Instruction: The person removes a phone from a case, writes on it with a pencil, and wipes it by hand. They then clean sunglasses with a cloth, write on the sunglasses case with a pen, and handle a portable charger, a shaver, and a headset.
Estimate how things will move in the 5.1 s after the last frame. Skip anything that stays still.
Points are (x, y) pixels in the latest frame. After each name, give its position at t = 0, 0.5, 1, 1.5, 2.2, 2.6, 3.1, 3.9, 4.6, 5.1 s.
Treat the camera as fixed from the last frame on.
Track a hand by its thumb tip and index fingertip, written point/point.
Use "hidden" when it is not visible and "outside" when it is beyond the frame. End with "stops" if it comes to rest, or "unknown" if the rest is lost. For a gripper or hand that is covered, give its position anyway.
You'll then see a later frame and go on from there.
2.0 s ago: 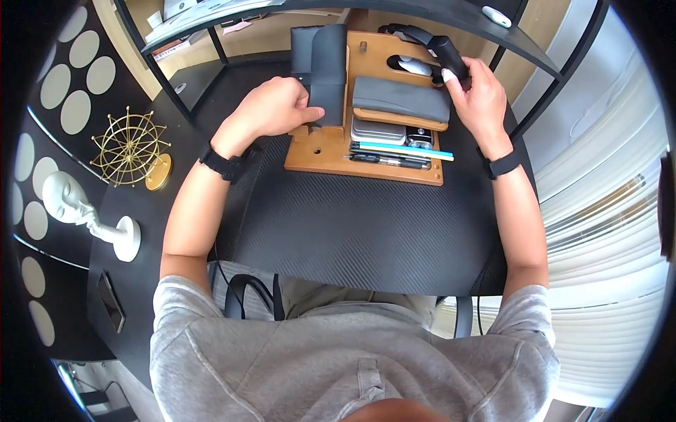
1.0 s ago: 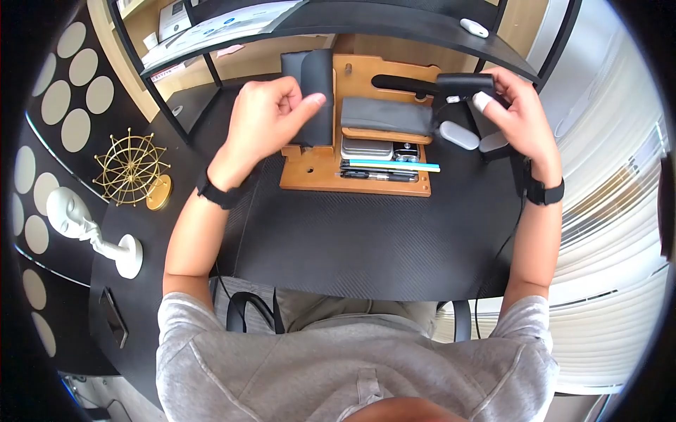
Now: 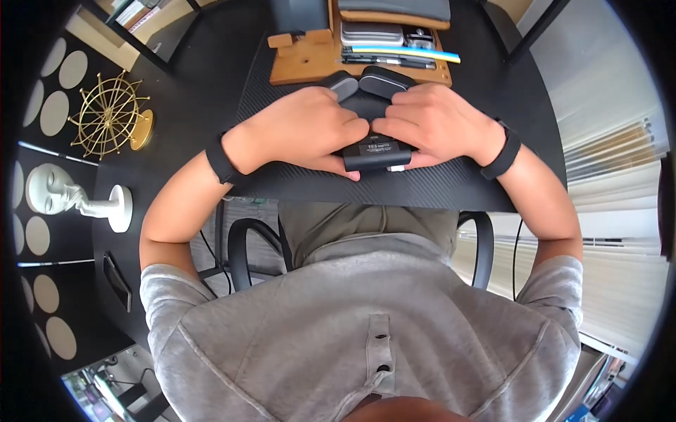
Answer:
black headset with silver pads: (376, 139) (375, 139) (371, 123) (359, 53) outside outside outside outside outside outside
left hand: (349, 178)/(338, 136) (341, 170)/(334, 129) (351, 152)/(341, 115) (334, 91)/(349, 84) (310, 56)/(342, 6) (306, 31)/(328, 25) (303, 36)/(300, 17) outside outside outside
right hand: (405, 163)/(380, 125) (396, 164)/(378, 122) (392, 136)/(375, 95) (414, 64)/(405, 33) (431, 33)/(406, 35) (425, 72)/(401, 27) (456, 27)/outside outside outside (437, 13)/outside

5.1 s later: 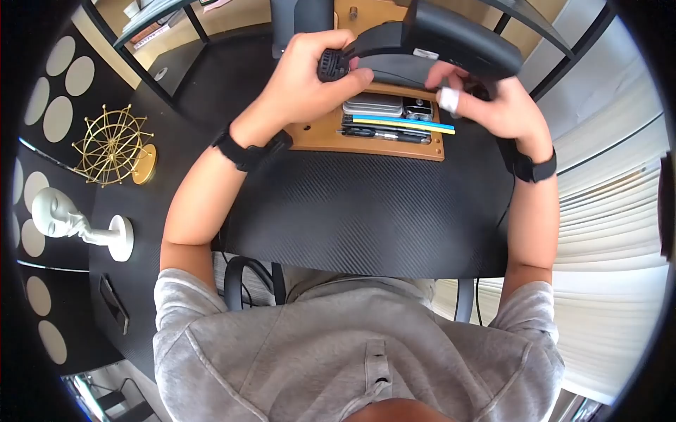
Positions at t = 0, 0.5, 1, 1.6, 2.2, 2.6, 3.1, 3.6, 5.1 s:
black headset with silver pads: (438, 40) (440, 43) (433, 69) (413, 170) (383, 67) (420, 23) (434, 26) (397, 68) (422, 102)
left hand: (369, 76)/(348, 69) (375, 70)/(358, 80) (385, 111)/(381, 111) (391, 138)/(403, 91) (310, 23)/(319, 30) (328, 33)/(326, 40) (362, 108)/(354, 93) (361, 99)/(362, 76) (406, 133)/(392, 80)
right hand: (439, 104)/(430, 72) (445, 75)/(426, 61) (441, 90)/(431, 71) (416, 164)/(412, 147) (419, 86)/(392, 45) (434, 71)/(415, 59) (468, 47)/(451, 41) (432, 96)/(414, 60) (418, 131)/(426, 79)

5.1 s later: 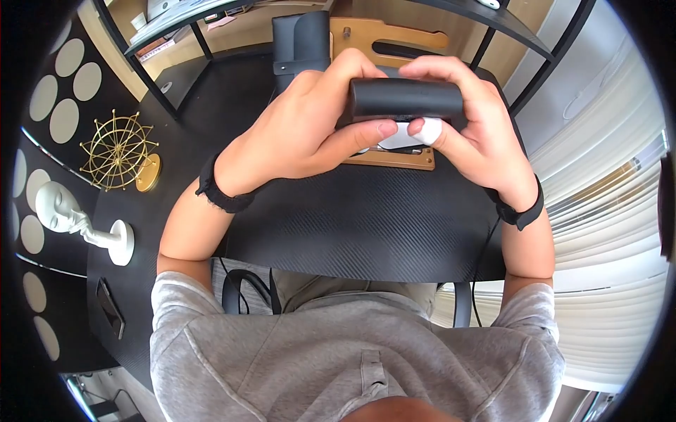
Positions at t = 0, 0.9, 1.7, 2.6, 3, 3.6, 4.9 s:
black headset with silver pads: (404, 103) (402, 102) (389, 96) (390, 91) (388, 89) (389, 97) (467, 47)
left hand: (392, 132)/(378, 85) (387, 128)/(379, 102) (380, 113)/(371, 102) (381, 119)/(379, 56) (381, 114)/(367, 81) (386, 117)/(370, 89) (357, 120)/(344, 96)
right hand: (401, 128)/(407, 83) (404, 119)/(405, 79) (396, 113)/(383, 85) (404, 95)/(391, 83) (397, 103)/(388, 77) (391, 123)/(398, 96) (476, 54)/(482, 35)

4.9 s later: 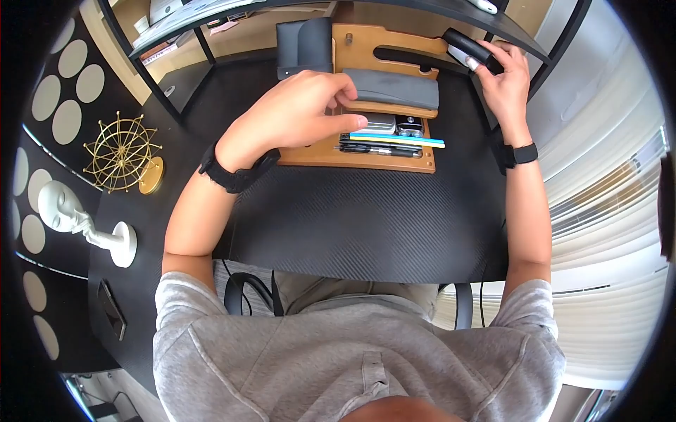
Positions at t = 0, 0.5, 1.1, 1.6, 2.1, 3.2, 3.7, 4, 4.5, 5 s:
black headset with silver pads: (465, 51) (444, 43) (412, 48) (412, 49) (420, 46) stops
yellow pencil: (395, 141) (395, 141) (395, 141) (395, 141) (395, 141) (395, 141) (393, 143) (393, 140) (406, 53) (399, 50)
left hand: (359, 123)/(347, 100) (358, 122)/(344, 101) (354, 123)/(340, 104) (354, 119)/(339, 98) (349, 117)/(336, 96) (291, 65)/(271, 34) (301, 69)/(284, 16) stops
right hand: (474, 57)/(479, 38) (451, 59)/(459, 40) (421, 66)/(428, 49) (424, 72)/(432, 56) (433, 75)/(441, 52) (430, 136)/(425, 123) (437, 141)/(427, 134) (434, 139)/(425, 134) (432, 82)/(425, 69) (427, 76)/(421, 64)

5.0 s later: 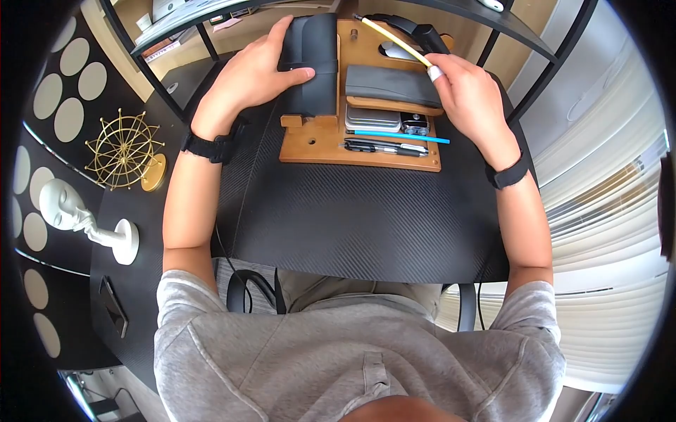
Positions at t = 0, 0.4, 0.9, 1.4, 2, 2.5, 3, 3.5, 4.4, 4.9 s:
yellow pencil: (406, 46) (408, 55) (413, 61) (416, 55) (426, 50) (429, 56) (425, 94) (402, 101) (388, 138) (384, 138)
left hand: (308, 69)/(290, 14) (308, 70)/(291, 14) (307, 70)/(291, 15) (308, 69)/(292, 14) (312, 58)/(300, 10) (333, 81)/(350, 38) (323, 102)/(344, 40) unknown
right hand: (434, 73)/(428, 61) (434, 71)/(428, 62) (438, 76)/(429, 62) (439, 73)/(429, 60) (446, 68)/(437, 54) (453, 69)/(447, 57) (437, 84)/(438, 85) (426, 102)/(416, 95) (425, 134)/(422, 126) (413, 141)/(411, 132)

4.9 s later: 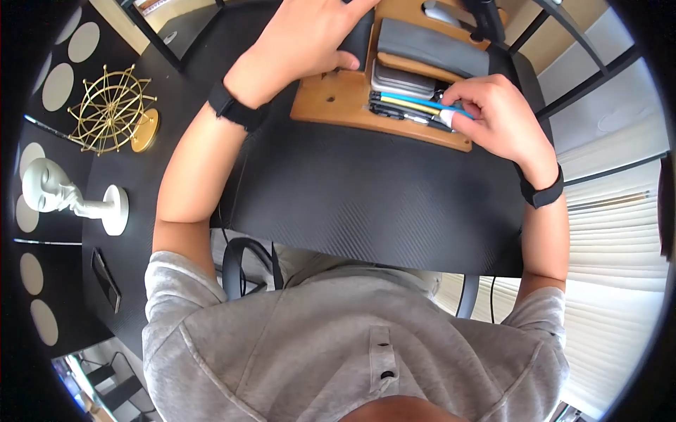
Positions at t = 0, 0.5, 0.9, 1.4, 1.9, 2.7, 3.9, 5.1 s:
right hand: (454, 117)/(452, 106) (441, 130)/(451, 126) (438, 127)/(446, 121) unknown

